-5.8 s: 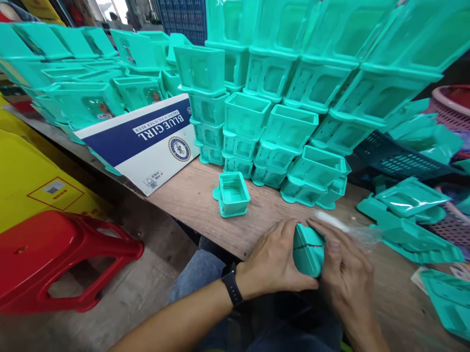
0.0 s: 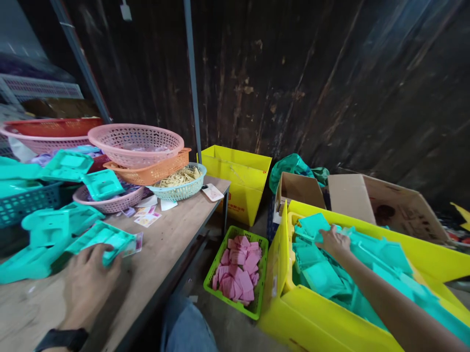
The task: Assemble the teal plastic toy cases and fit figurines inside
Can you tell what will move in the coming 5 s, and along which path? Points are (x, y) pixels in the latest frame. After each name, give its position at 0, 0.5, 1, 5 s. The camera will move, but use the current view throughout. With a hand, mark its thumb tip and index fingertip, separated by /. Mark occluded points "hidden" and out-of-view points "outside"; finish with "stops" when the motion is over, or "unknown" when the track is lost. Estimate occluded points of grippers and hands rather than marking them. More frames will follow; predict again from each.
bunch of teal plastic shells: (316, 229) (250, 230) (128, 233) hidden

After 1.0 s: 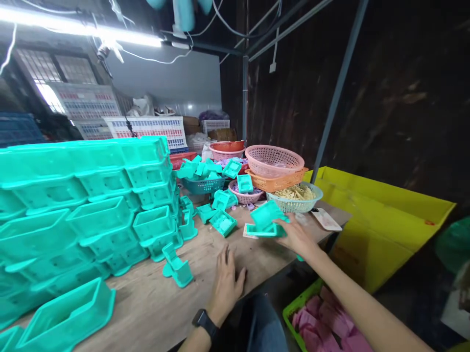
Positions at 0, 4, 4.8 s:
bunch of teal plastic shells: (267, 221) hidden (241, 230)

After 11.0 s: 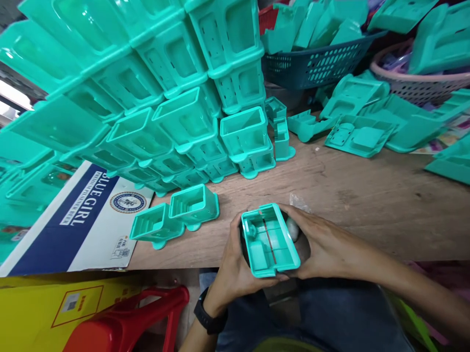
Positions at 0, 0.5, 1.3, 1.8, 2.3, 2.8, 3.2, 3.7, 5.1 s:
right hand: (287, 268)/(265, 207) (289, 268)/(263, 198) (289, 263)/(259, 202) (290, 264)/(260, 207) (287, 265)/(265, 222) (285, 269)/(269, 231) (285, 272)/(266, 226) (285, 270)/(268, 231) (286, 269)/(264, 223)

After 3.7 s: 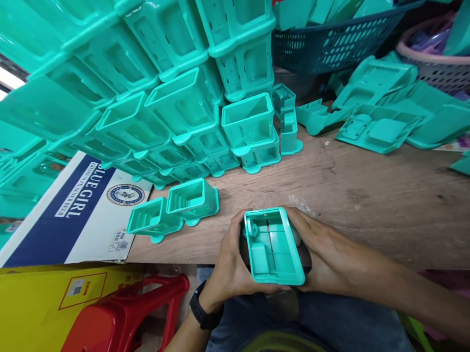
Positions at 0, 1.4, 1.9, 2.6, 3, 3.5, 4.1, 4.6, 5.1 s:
teal case half shell with inner fittings: (259, 247) (259, 246) (261, 252) (263, 250) (256, 240) (262, 235) (265, 235) (264, 233) (273, 234)
teal case half shell, plain: (286, 245) (286, 244) (290, 251) (289, 246) (279, 241) (276, 252) (278, 250) (276, 250) (286, 252)
left hand: (292, 294)/(248, 211) (290, 295)/(250, 210) (289, 294)/(251, 213) (306, 312)/(244, 210) (308, 281)/(245, 223) (277, 282)/(251, 227) (275, 273)/(250, 230) (280, 276)/(244, 223) (284, 276)/(242, 227)
right hand: (287, 272)/(271, 231) (289, 271)/(267, 223) (289, 277)/(269, 228) (274, 273)/(280, 206) (282, 260)/(278, 209) (293, 206)/(264, 200) (290, 204)/(266, 214) (286, 217)/(277, 201) (302, 253)/(286, 250)

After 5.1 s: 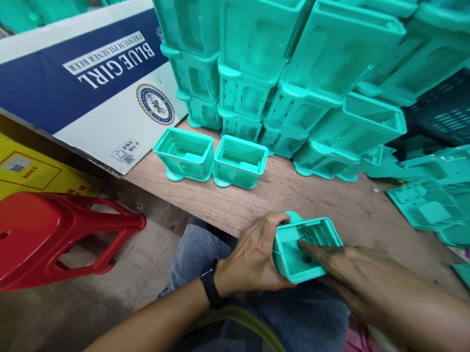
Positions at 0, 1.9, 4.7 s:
teal case half shell with inner fittings: (303, 238) hidden (275, 239)
teal case half shell, plain: (311, 259) hidden (301, 233)

